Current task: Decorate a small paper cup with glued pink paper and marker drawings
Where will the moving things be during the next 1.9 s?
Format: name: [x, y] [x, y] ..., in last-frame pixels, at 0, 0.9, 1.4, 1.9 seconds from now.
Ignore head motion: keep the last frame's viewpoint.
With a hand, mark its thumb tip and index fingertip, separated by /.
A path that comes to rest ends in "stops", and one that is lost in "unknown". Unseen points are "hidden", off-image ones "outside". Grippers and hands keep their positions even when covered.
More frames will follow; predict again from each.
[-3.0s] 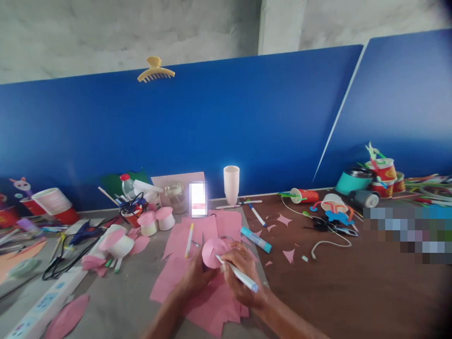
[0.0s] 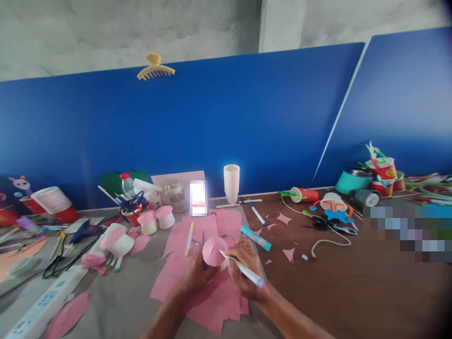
white marker with pale blue end: [242, 268] [241, 269] [238, 275] [247, 255]
right hand: [231, 258]/[225, 261] [230, 259]/[223, 262] [227, 264]/[220, 266] [237, 243]/[234, 228]

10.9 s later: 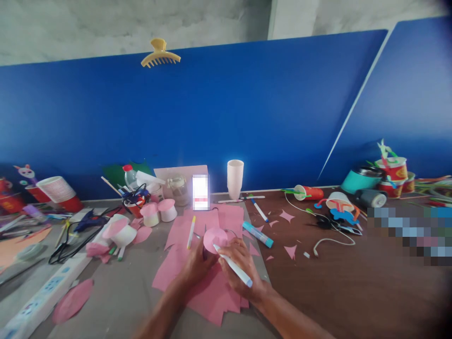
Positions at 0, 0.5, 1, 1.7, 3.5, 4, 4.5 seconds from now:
white marker with pale blue end: [233, 266] [233, 265] [232, 263] [237, 263] [243, 256] [245, 247] [241, 246]
right hand: [224, 257]/[213, 252] [224, 257]/[213, 253] [222, 256]/[212, 251] [227, 254]/[221, 258] [233, 248]/[226, 239] [237, 240]/[233, 228] [230, 243]/[231, 228]

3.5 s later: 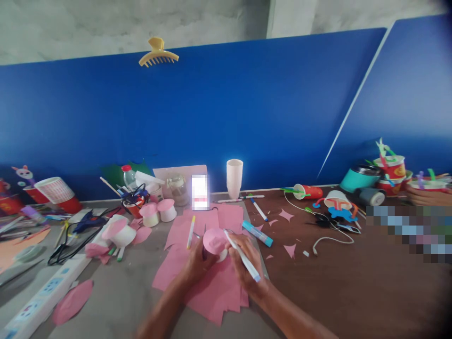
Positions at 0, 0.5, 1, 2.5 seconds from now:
white marker with pale blue end: [243, 256] [245, 247] [241, 246] [237, 248]
right hand: [233, 248]/[225, 239] [236, 240]/[232, 228] [230, 243]/[230, 228] [230, 245]/[227, 232]

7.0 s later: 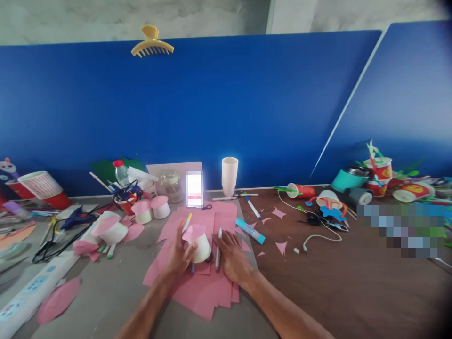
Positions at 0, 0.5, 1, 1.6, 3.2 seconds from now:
small paper cup with pink paper top: [198, 243] [198, 243] [198, 243] [196, 236] [192, 232]
light blue glue tube: [251, 231] [251, 231] [247, 229] [238, 220] [240, 226]
right hand: [225, 254]/[212, 235] [224, 245]/[215, 234] [249, 229]/[244, 220] [238, 225]/[237, 217] [226, 242]/[216, 238]

